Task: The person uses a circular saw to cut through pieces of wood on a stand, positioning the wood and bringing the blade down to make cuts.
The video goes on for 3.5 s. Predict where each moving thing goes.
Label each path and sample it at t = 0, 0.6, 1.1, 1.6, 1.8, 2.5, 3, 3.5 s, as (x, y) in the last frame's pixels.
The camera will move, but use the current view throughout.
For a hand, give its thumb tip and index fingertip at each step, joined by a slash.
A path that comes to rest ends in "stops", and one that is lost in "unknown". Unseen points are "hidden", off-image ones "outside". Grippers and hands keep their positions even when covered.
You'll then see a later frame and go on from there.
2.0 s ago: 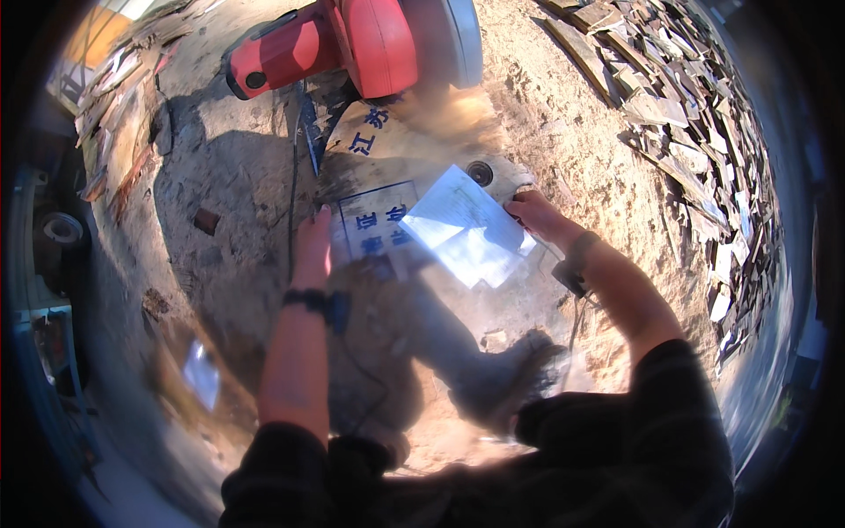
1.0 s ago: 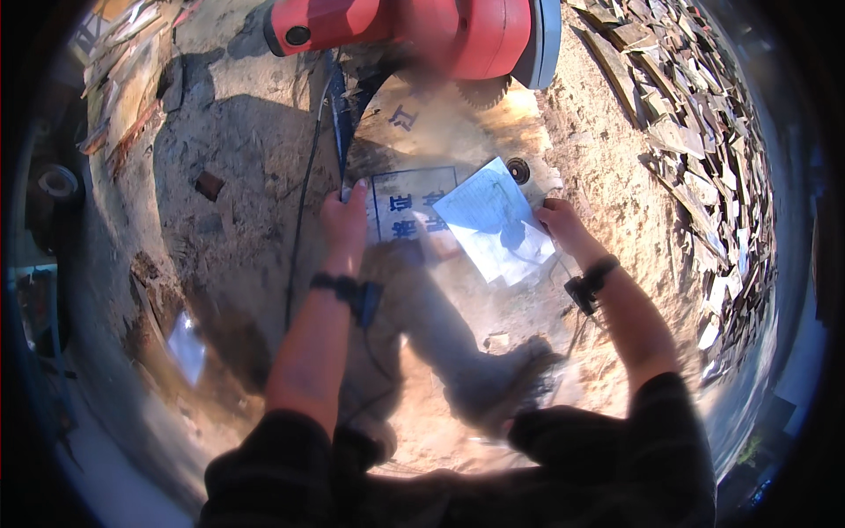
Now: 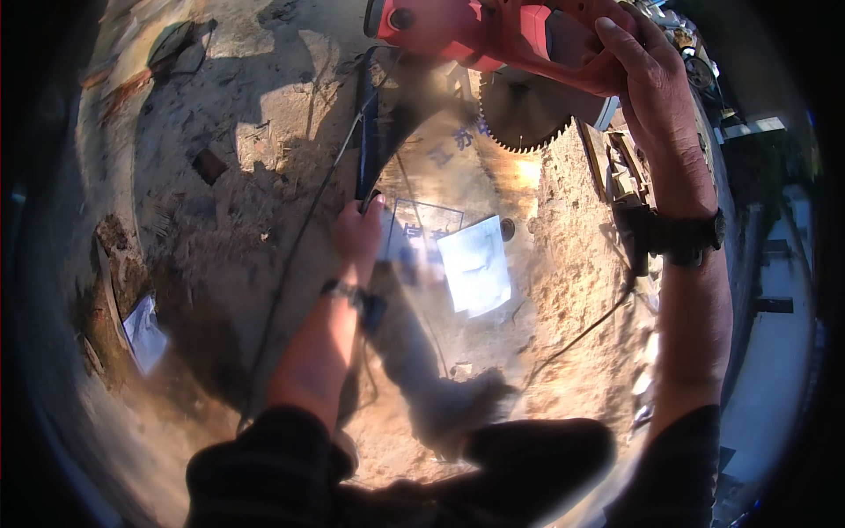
red circular chop saw: (515, 46) (524, 20) (524, 13) (504, 14) (511, 10) (523, 52) (511, 66) (490, 110)
wooden board with blue characters: (452, 211) (452, 201) (459, 190) (445, 189) (456, 191) (464, 193) (458, 190) (442, 200)
left hand: (377, 199)/(369, 212) (377, 197)/(371, 208) (387, 185)/(378, 198) (379, 183)/(367, 196) (392, 182)/(377, 193) (396, 179)/(381, 193) (391, 177)/(375, 190) (393, 174)/(376, 187)
right hand: (601, 28)/(595, 12) outside outside outside outside (582, 20)/(561, 12) (563, 33)/(546, 41) (533, 113)/(521, 97)

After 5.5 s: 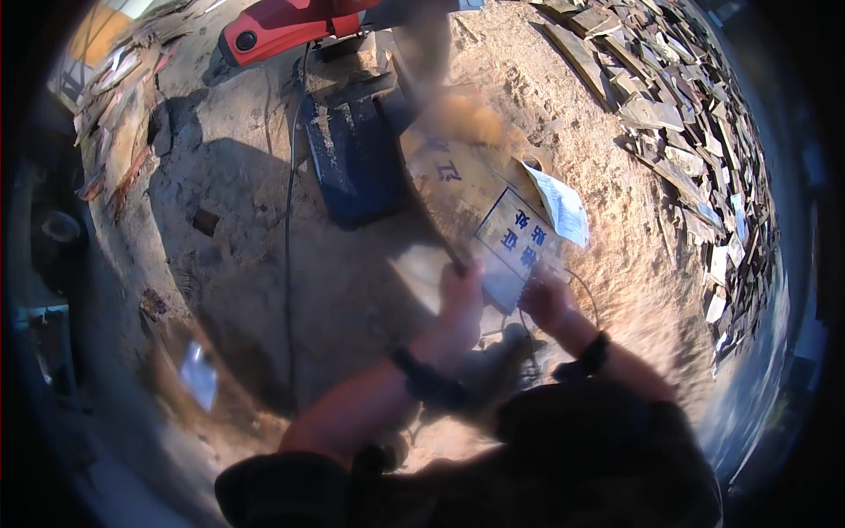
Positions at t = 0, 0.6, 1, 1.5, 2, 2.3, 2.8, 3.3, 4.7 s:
red circular chop saw: (337, 18) (337, 18) (337, 18) (337, 18) (337, 18) (337, 18) (296, 4) (366, 28) (366, 61)
wooden board with blue characters: (482, 198) (560, 211) (619, 226) (597, 278) (439, 252) (432, 215) (398, 184) (410, 181) (399, 189)
left hand: (475, 256)/(481, 257) (456, 248)/(450, 244) (491, 244)/(479, 219) (465, 256)/(457, 238) (350, 278)/(348, 280) (367, 245)/(356, 258) (365, 225)/(364, 242) (367, 216)/(372, 234) (354, 206)/(355, 225)
right hand: (535, 268)/(520, 269) (642, 249)/(647, 257) (705, 262)/(698, 253) (703, 278)/(688, 270) (547, 163)/(537, 145) (606, 154)/(592, 125) unknown

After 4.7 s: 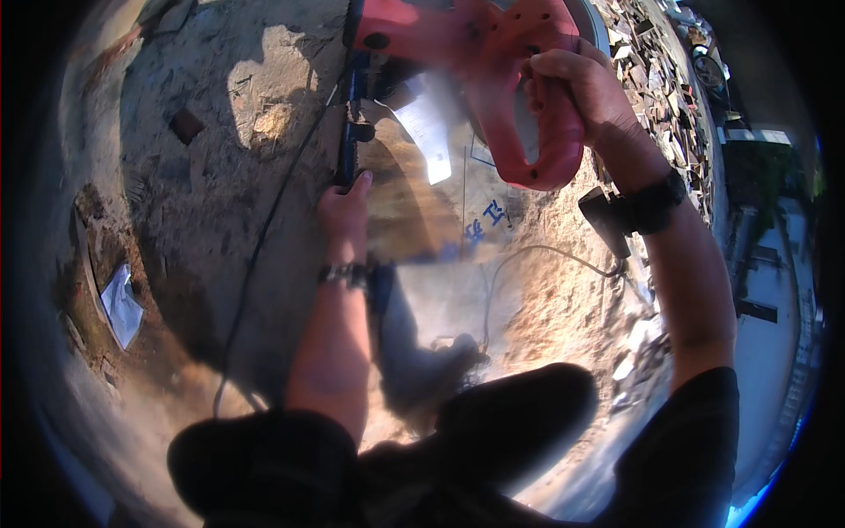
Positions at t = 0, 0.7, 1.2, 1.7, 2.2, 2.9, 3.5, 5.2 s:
red circular chop saw: (491, 59) (486, 75) (480, 82) (530, 40) (530, 40) (530, 40) (530, 40) (489, 44)
wooden board with blue characters: (442, 185) (434, 176) (435, 177) (503, 186) (488, 174) (432, 169) (437, 126) (424, 120)
wood offcut with white paper: hidden hidden hidden (359, 183) (198, 160) stops
left hand: (371, 174)/(359, 192) (379, 167)/(366, 186) (377, 164)/(367, 185) (321, 203)/(313, 214) (207, 197)/(186, 196) (373, 154)/(368, 150) (382, 171)/(392, 119) (398, 133)/(400, 99)
right hand: (539, 58)/(530, 55) (532, 77)/(522, 72) (509, 103)/(512, 87) (622, 143)/(608, 127) (479, 228)/(473, 225) (452, 278)/(440, 265) (615, 252)/(610, 225) (551, 73)/(545, 67)

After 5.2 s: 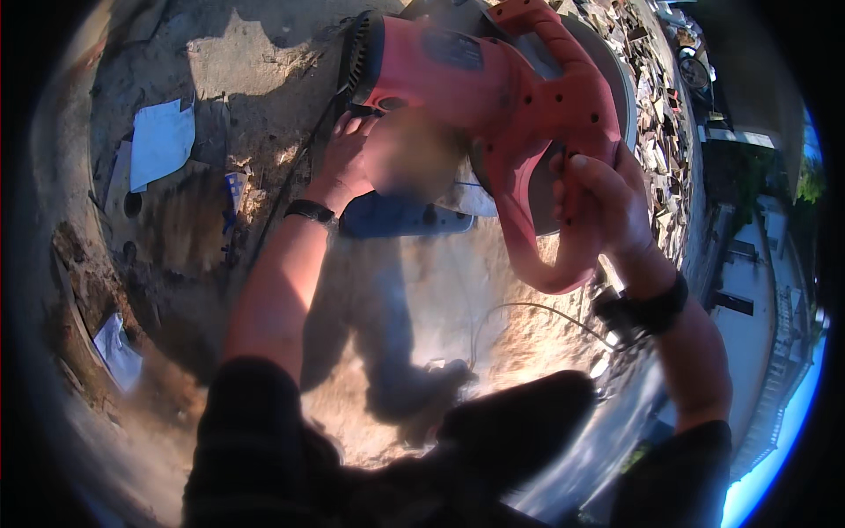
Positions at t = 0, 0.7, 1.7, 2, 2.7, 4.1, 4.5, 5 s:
red circular chop saw: (515, 112) (468, 145) (565, 92) (564, 97) (533, 141) (570, 70) stops
wooden board with blue characters: (422, 161) (390, 176) (440, 157) (458, 159) (449, 159) (429, 146) (390, 201) (479, 311)
left hand: (392, 168)/(396, 133) (387, 170)/(384, 131) (380, 171)/(391, 123) (415, 170)/(422, 133) (408, 164)/(416, 133) (405, 171)/(396, 116) (380, 230)/(348, 202) (433, 340)/(422, 328)
right hand: (577, 156)/(568, 140) (481, 220)/(499, 187) (646, 52)/(617, 58) (643, 65)/(618, 74) (588, 147)/(575, 155) (524, 245)/(521, 251) (437, 221)/(434, 219) (491, 298)/(484, 293)

